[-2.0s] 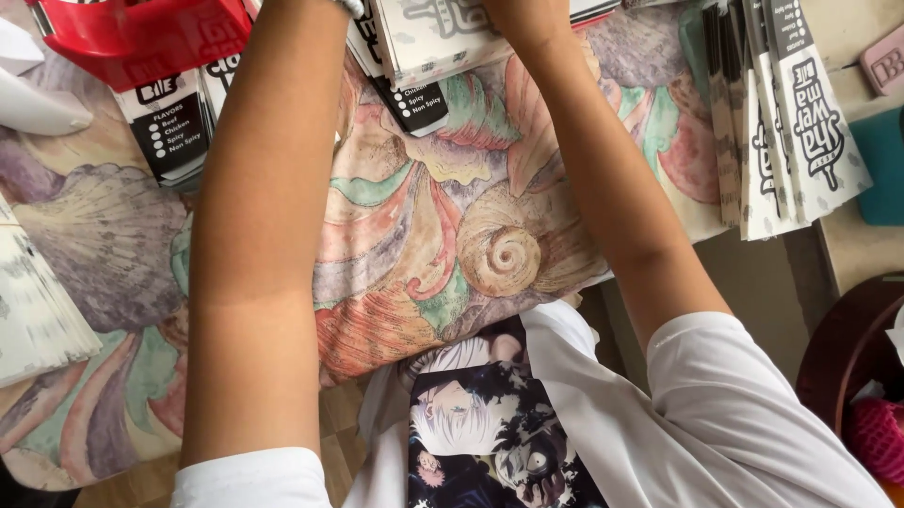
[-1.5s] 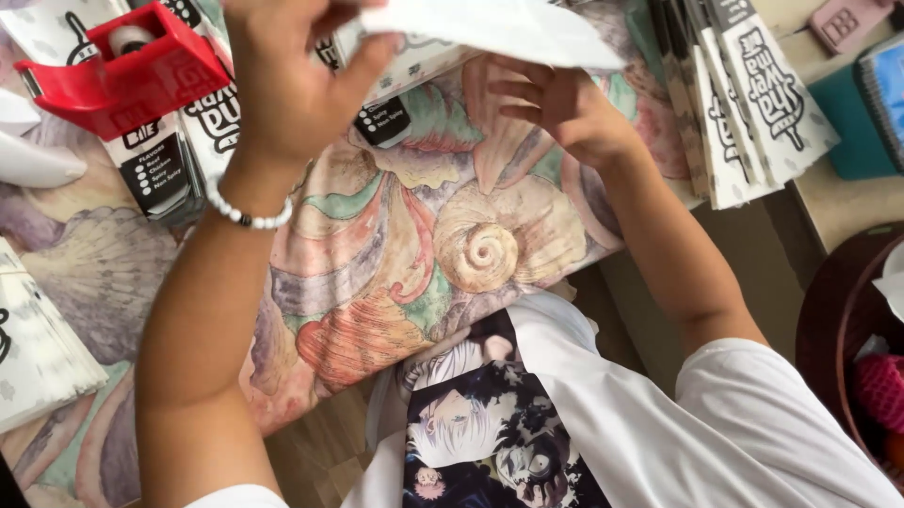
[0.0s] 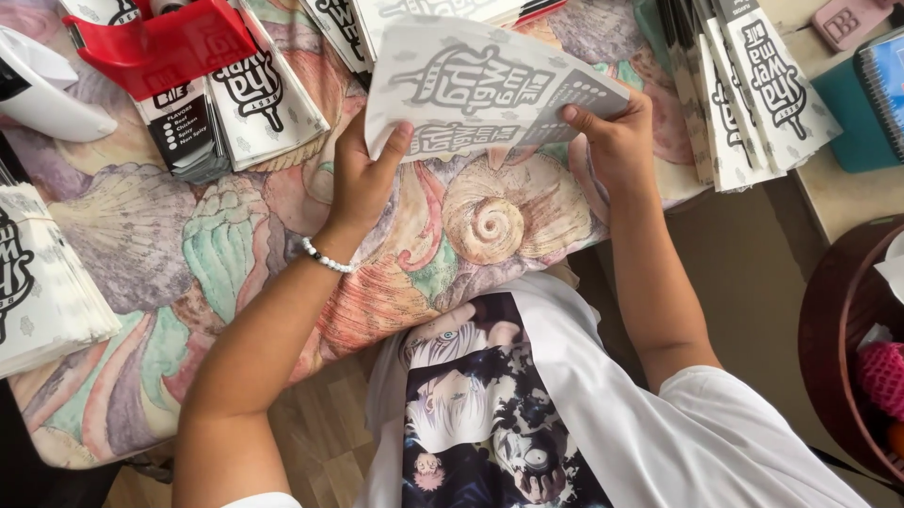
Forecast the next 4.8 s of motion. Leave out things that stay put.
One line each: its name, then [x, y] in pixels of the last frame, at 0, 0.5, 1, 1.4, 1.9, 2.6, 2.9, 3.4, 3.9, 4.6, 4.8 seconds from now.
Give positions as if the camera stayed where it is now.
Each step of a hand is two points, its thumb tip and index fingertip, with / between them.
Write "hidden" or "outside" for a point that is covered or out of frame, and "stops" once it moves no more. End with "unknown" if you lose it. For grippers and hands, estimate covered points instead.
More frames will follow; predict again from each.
white printed shawarma paper wrapper: [494, 90] [492, 105] [471, 112] [480, 125] [490, 204] [494, 197] [492, 192] [491, 197] [495, 199] [499, 201] [503, 201]
left hand: [408, 127]/[411, 99] [414, 131]/[421, 116] [414, 139]/[419, 122] [437, 173]/[445, 144] [408, 136]/[401, 130] [406, 125]/[400, 145] [399, 124]/[397, 146] [407, 130]/[404, 153] [411, 130]/[408, 151] [429, 146]/[434, 132] [421, 166]/[451, 128]
right hand: [564, 113]/[572, 98] [592, 102]/[603, 55] [517, 63]/[521, 55] [537, 38]/[534, 48] [468, 142]/[464, 142] [469, 129]/[473, 133] [481, 131]/[470, 131] [483, 143]/[453, 135] [477, 139]/[444, 138] [482, 138]/[441, 138] [484, 139]/[464, 141]

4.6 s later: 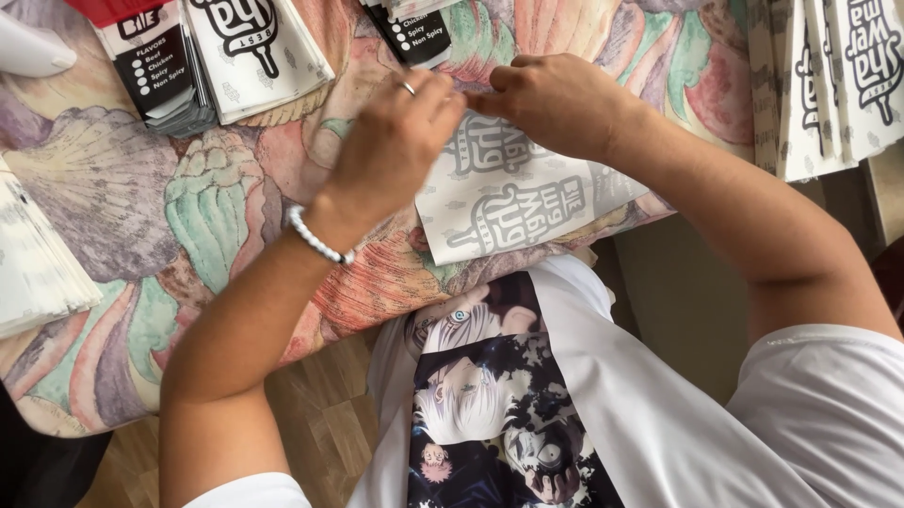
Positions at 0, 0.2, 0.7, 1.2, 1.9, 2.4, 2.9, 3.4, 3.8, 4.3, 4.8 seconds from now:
left hand: [450, 112]/[458, 95] [438, 133]/[477, 89] [450, 131]/[469, 98] [449, 136]/[469, 97] [451, 136]/[471, 96] [447, 134]/[470, 102] [441, 143]/[481, 95] [459, 147]/[488, 93] [460, 139]/[500, 100] [461, 143]/[497, 99] [460, 120]/[465, 108]
right hand: [511, 103]/[463, 100] [513, 104]/[490, 105] [597, 94]/[582, 87] [604, 104]/[585, 92] [621, 101]/[601, 99] [633, 99]/[600, 91] [632, 106]/[581, 102] [626, 107]/[537, 96] [630, 105]/[554, 97] [697, 98]/[682, 92] [545, 122]/[534, 112]

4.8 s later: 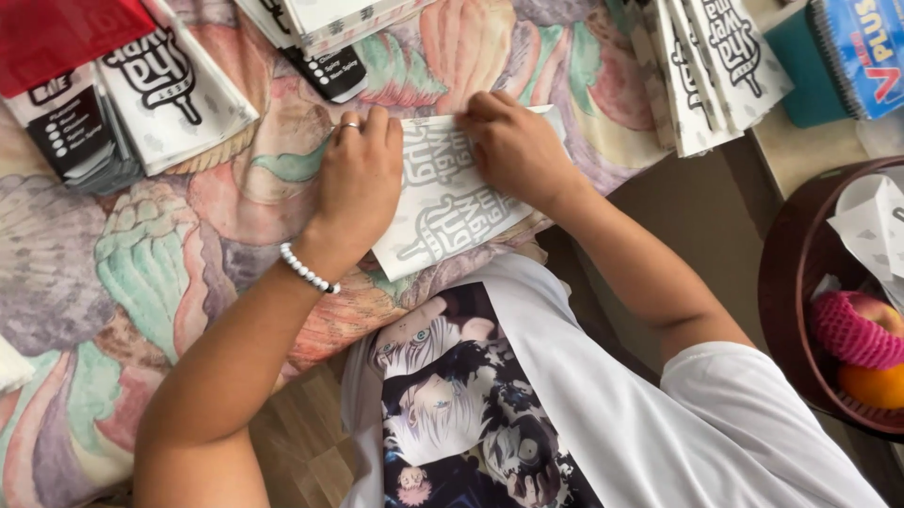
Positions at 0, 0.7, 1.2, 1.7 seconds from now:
left hand: [388, 142]/[391, 131] [371, 144]/[394, 120] [367, 150]/[397, 127] [356, 150]/[384, 118]
right hand: [469, 134]/[458, 127] [447, 134]/[428, 123] [456, 143]/[441, 139] [544, 135]/[520, 115]

